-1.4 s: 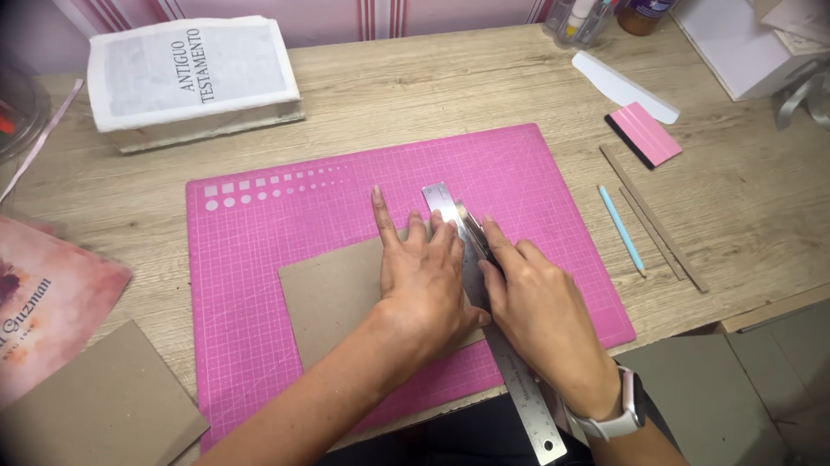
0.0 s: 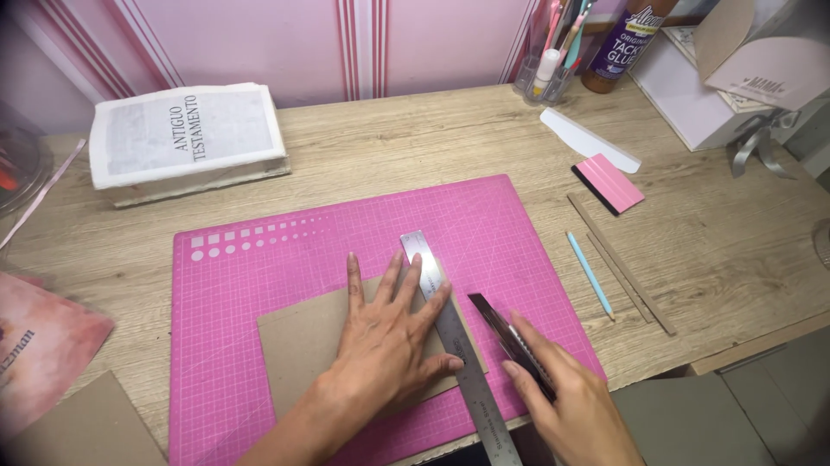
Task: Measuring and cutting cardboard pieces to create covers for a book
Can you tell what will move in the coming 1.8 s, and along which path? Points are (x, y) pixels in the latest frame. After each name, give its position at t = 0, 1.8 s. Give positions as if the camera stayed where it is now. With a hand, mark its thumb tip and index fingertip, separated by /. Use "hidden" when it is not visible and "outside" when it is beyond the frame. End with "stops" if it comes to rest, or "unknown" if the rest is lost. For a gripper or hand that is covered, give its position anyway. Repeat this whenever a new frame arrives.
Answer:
utility knife: (512, 346) (646, 246)
left hand: (466, 366)/(452, 282) (278, 413)/(259, 368)
right hand: (508, 372)/(513, 312) (616, 271)/(639, 266)

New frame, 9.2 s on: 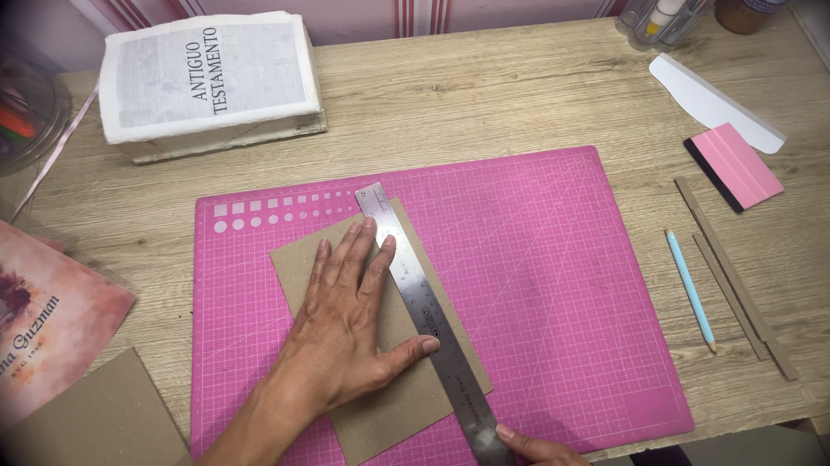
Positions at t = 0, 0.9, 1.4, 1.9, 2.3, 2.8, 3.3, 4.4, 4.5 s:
steel ruler: (432, 324) (433, 323) (430, 320) (432, 330) (440, 344) (435, 350) (437, 336) (437, 347) (437, 347)
utility knife: hidden hidden hidden (570, 378) (428, 251) (410, 251) (504, 425) (413, 239) (411, 241)
brown cardboard panel: (380, 330) (381, 330) (381, 331) (377, 334) (370, 337) (366, 340) (370, 332) (371, 340) (371, 339)
left hand: (434, 347)/(396, 238) (436, 346)/(394, 238) (435, 344)/(394, 237) (440, 342)/(394, 238) (440, 369)/(387, 237) (412, 331)/(390, 239) (452, 369)/(397, 236) (429, 360)/(390, 239) (429, 358)/(389, 238)

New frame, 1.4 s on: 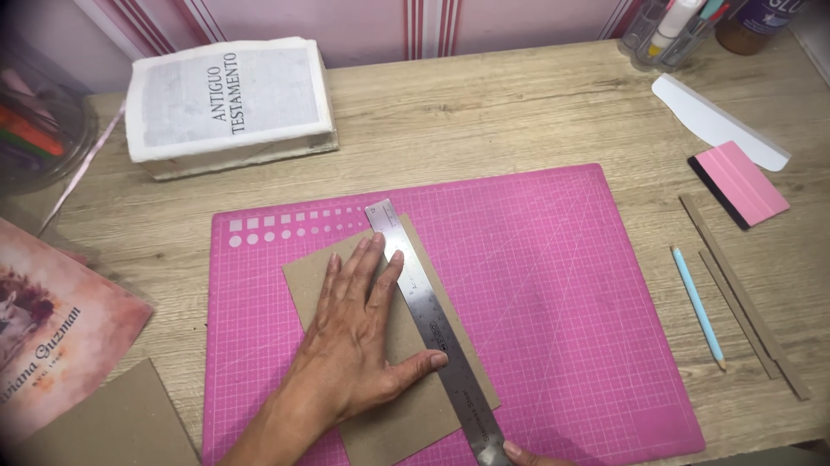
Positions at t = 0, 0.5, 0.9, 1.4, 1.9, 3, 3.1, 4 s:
steel ruler: (437, 337) (440, 344) (448, 356) (445, 362) (446, 348) (447, 359) (447, 359) (447, 348)
utility knife: hidden (577, 397) (437, 266) (419, 266) (511, 441) (423, 255) (421, 256) outside
left hand: (442, 361)/(402, 254) (447, 359)/(402, 255) (448, 386)/(395, 254) (420, 348)/(399, 256) (459, 386)/(406, 253) (436, 377)/(398, 256) (436, 374)/(397, 256) (457, 387)/(406, 251)

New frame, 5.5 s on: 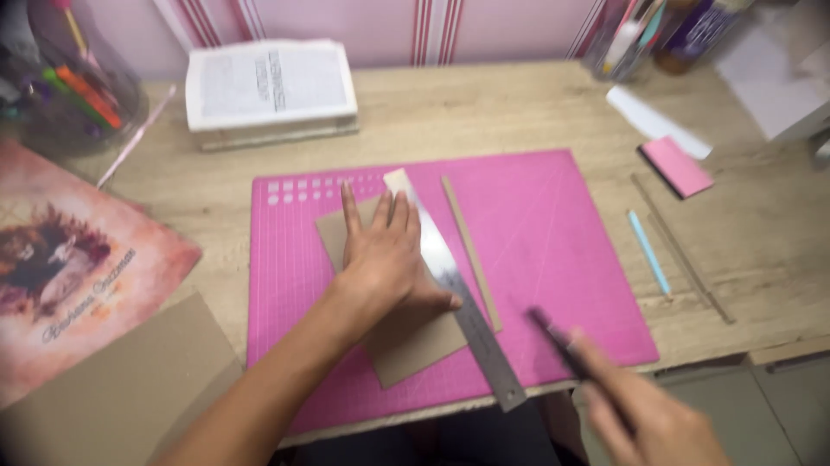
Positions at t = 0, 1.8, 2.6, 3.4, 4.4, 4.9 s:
steel ruler: (454, 287) (432, 258) (432, 258) (432, 258) (577, 223) (582, 241)
utility knife: (577, 365) (571, 288) stops
brown cardboard panel: (392, 287) (373, 264) (373, 264) (373, 264) (402, 280) (411, 296)
left hand: (465, 305)/(414, 203) (176, 203)/(162, 164) (179, 153)/(148, 126) (190, 421)/(18, 364) (362, 267)/(326, 203) (328, 255)/(302, 210)
right hand: (591, 403)/(580, 331) (673, 221)/(690, 186) (658, 231)/(673, 193) (497, 337)/(490, 296) (600, 277)/(604, 243) (465, 322)/(461, 264)

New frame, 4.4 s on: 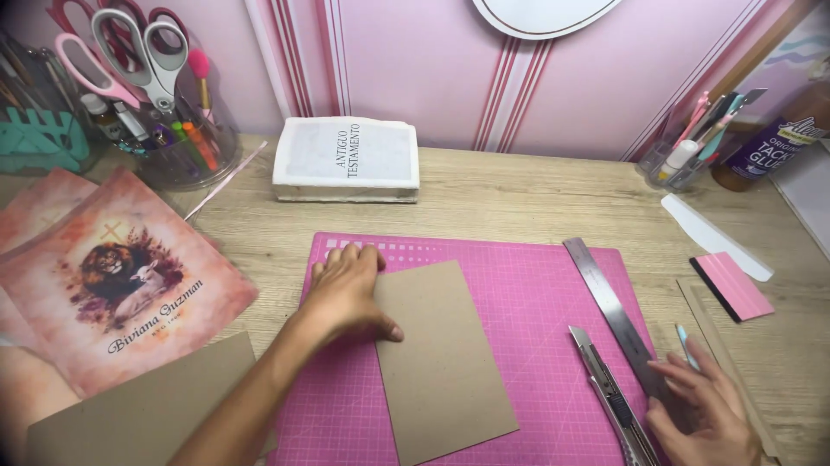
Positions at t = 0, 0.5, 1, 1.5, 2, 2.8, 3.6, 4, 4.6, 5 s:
steel ruler: (628, 339) (637, 362) stops
brown cardboard panel: (440, 359) (448, 379) (478, 387) (446, 403) (452, 369) (457, 355) (452, 361) (470, 358) (498, 352) (504, 351)
brown cardboard panel: (149, 414) (149, 414) (189, 413) (399, 386) (455, 371) (461, 350) (456, 355) (467, 353) (499, 348) (506, 344)
left hand: (405, 339)/(381, 269) (381, 327)/(364, 278) (183, 421)/(162, 368) (383, 381)/(413, 364) (403, 382)/(393, 368) (404, 358)/(382, 349) (403, 368)/(380, 357) (413, 365)/(378, 363) (440, 370)/(426, 339) (461, 372)/(435, 364)
right hand: (648, 401)/(655, 365) (498, 418)/(501, 354) (559, 391)/(568, 370) (505, 366)/(539, 367) (508, 365)/(528, 348) (507, 357)/(518, 354) (504, 370)/(516, 354) (516, 365)/(520, 346) (479, 374)/(493, 351) (483, 376)/(493, 358)

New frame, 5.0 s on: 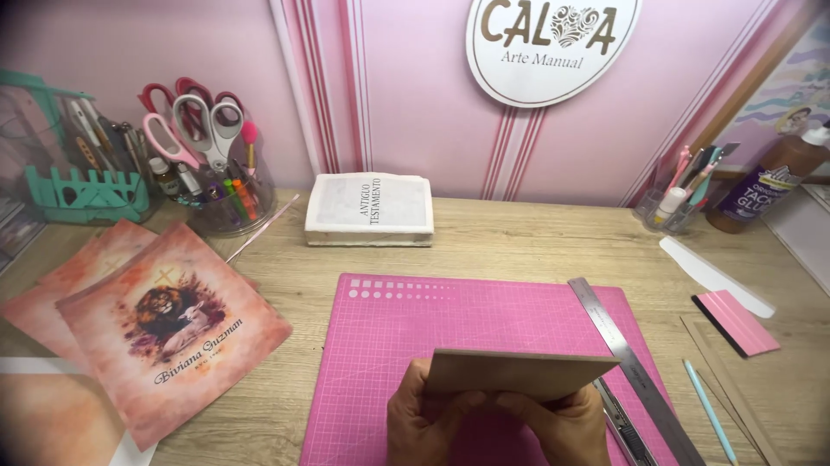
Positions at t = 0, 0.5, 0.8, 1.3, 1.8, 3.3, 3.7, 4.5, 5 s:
steel ruler: (633, 371) (633, 371) (633, 371) (633, 371) (633, 371) (633, 371) (644, 377) (529, 293) (522, 299)
brown cardboard panel: (519, 378) (518, 393) (445, 373) (442, 379) (460, 390) (462, 374) (467, 371) (456, 382) (447, 385)
brown cardboard panel: (519, 368) (518, 389) (445, 373) (442, 379) (460, 390) (462, 374) (467, 371) (456, 382) (447, 384)
left hand: (479, 394)/(456, 388) (485, 401)/(488, 390) (439, 408)/(462, 387) (449, 427)/(466, 388) (483, 429)/(471, 388) (520, 377)/(524, 338) (538, 420)/(527, 335) (490, 370)/(509, 348) (374, 394)/(368, 343)
right hand: (500, 403)/(509, 386) (497, 395)/(526, 395) (586, 367)/(539, 343) (517, 410)/(506, 381) (518, 384)/(501, 366) (563, 437)/(555, 392) outside (529, 369)/(532, 348) (495, 382)/(528, 337)

